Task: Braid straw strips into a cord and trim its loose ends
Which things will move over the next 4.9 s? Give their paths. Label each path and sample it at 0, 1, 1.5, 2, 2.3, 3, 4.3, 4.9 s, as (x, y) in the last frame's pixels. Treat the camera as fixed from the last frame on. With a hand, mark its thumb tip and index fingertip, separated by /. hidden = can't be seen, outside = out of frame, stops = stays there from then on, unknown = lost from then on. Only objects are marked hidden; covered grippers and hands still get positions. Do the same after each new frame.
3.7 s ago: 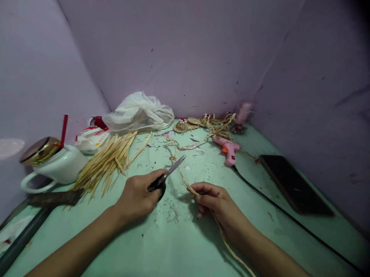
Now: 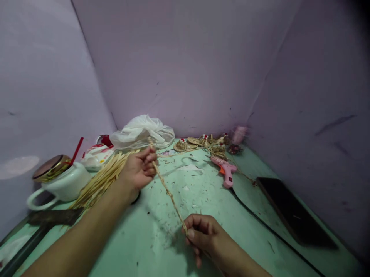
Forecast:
black-handled scissors: (136, 196) (136, 196) (136, 196) (136, 196) (136, 196) (136, 196) (129, 200) (165, 227)
braided straw cord: (172, 197) (173, 200) (179, 206) (184, 206) (182, 206) (182, 208) (200, 192) (203, 191)
left hand: (153, 150)/(153, 152) (163, 153)/(157, 154) (174, 180)/(176, 181) (180, 185)/(177, 192) (179, 185)/(175, 192) (182, 188)/(177, 196) (125, 201)/(129, 200) (141, 243)/(155, 231)
right hand: (183, 232)/(183, 235) (179, 237)/(182, 240) (179, 238)/(181, 239) (187, 217)/(176, 222) (181, 222)/(179, 230) (182, 218)/(180, 223) (200, 201)/(200, 199) (202, 199)/(201, 198)

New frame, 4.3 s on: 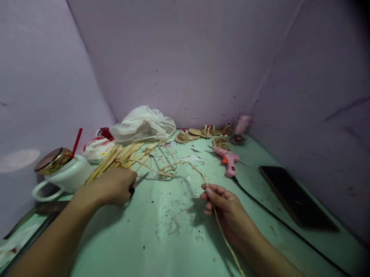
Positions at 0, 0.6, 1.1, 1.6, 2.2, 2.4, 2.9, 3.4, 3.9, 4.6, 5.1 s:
black-handled scissors: (132, 189) (168, 214) (151, 222) (181, 192) (180, 198) (181, 200) (182, 204) (181, 202) (173, 182) (179, 195) (178, 195)
braided straw cord: (203, 181) (206, 180) (201, 184) (199, 187) (192, 198) (194, 202) (191, 201) (189, 196) (193, 193) (194, 194) (194, 197)
left hand: (128, 191)/(133, 190) (146, 229)/(159, 218) (137, 236)/(153, 220) (171, 207)/(184, 187) (164, 208)/(184, 188) (163, 209)/(185, 193) (162, 210)/(185, 196) (163, 208)/(184, 198) (173, 196)/(178, 181) (169, 206)/(183, 186) (165, 201)/(181, 189)
right hand: (203, 189)/(203, 187) (205, 187)/(204, 186) (202, 193)/(200, 188) (199, 194)/(201, 195) (201, 208)/(194, 202) (202, 210)/(197, 205) (205, 213)/(200, 208) (205, 211)/(197, 206) (198, 202)/(189, 203) (195, 203)/(190, 199) (199, 205)/(194, 202)

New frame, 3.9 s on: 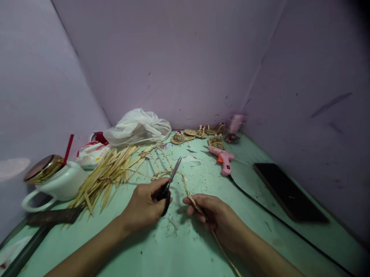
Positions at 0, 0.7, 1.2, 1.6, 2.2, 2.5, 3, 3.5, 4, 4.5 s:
black-handled scissors: (168, 185) (175, 197) (175, 197) (174, 198) (163, 180) (167, 183) (169, 189) (177, 199) stops
braided straw cord: (188, 194) (189, 195) (189, 198) (190, 200) (190, 193) (193, 191) stops
left hand: (169, 198)/(174, 183) (166, 209)/(179, 188) (161, 204)/(177, 191) (159, 204)/(177, 193) (163, 193)/(167, 177) (163, 196)/(170, 178) (163, 201)/(174, 182) (167, 211)/(178, 191) (165, 209)/(178, 191) (163, 205)/(177, 190)
right hand: (194, 203)/(185, 204) (191, 204)/(186, 200) (194, 206)/(190, 204) (194, 203)/(191, 204) (193, 202)/(191, 198) (194, 199)/(192, 194) (197, 199)/(196, 194) (197, 198)/(202, 197) (198, 198)/(214, 204) (198, 197)/(214, 203)

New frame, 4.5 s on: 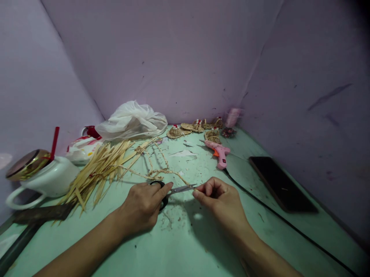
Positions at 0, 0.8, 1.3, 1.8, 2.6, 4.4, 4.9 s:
black-handled scissors: (171, 192) (161, 179) (142, 160) (152, 171) (171, 192) (156, 214) (156, 214)
braided straw cord: (190, 185) (192, 182) (190, 185) (191, 183) (186, 187) (183, 180) (172, 181)
left hand: (158, 200)/(172, 185) (160, 194)/(161, 177) (142, 173)/(143, 159) unknown
right hand: (193, 191)/(209, 196) (193, 189)/(192, 183) (191, 195)/(191, 190) (192, 188)/(192, 188) (189, 196)/(187, 189) (192, 191)/(194, 198) (186, 194)/(190, 204)

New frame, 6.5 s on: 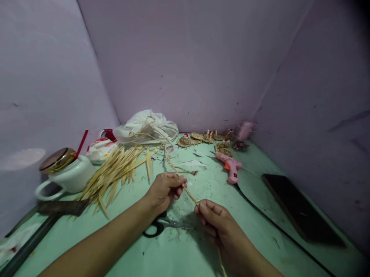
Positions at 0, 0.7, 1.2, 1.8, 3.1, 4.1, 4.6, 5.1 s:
black-handled scissors: (166, 223) (166, 223) (168, 223) (171, 206) (181, 209) (180, 210) (170, 197) (178, 208)
braided straw cord: (190, 195) (195, 198) (197, 198) (199, 197) (196, 205) (193, 203) (193, 199) (197, 200)
left hand: (187, 177)/(183, 183) (193, 183)/(187, 197) (145, 231)/(163, 218) (163, 218)/(173, 200) (164, 219)/(181, 202) (166, 219)/(181, 202) (160, 210)/(171, 192) (163, 220)/(176, 201)
right hand: (197, 202)/(198, 214) (194, 207)/(192, 207) (196, 206)/(194, 202) (200, 203)/(199, 199) (198, 211)/(198, 208) (197, 212)/(198, 211) (195, 206)/(192, 207) (202, 207)/(202, 208)

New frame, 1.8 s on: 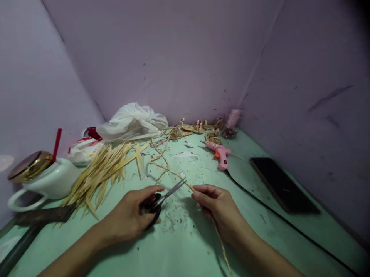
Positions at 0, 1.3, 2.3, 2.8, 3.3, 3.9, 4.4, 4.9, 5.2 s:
black-handled scissors: (162, 199) (172, 201) (171, 202) (160, 191) (169, 200) (169, 201) (168, 201) (162, 192) (167, 197)
braided straw cord: (190, 187) (187, 195) (184, 194) (184, 190) (188, 190) (192, 189) (192, 190) (191, 188) (190, 191)
left hand: (155, 212)/(164, 193) (156, 213)/(173, 194) (159, 213)/(172, 195) (152, 205)/(161, 186) (155, 214)/(168, 194) (155, 216)/(167, 196) (155, 213)/(167, 195) (153, 206)/(161, 187) (156, 210)/(164, 188)
right hand: (191, 193)/(191, 189) (189, 201)/(189, 198) (188, 202)/(190, 201) (186, 196)/(183, 197) (193, 196)/(194, 197) (202, 198)/(199, 210) (202, 198)/(199, 209) (194, 193)/(188, 186) (194, 198)/(185, 189)

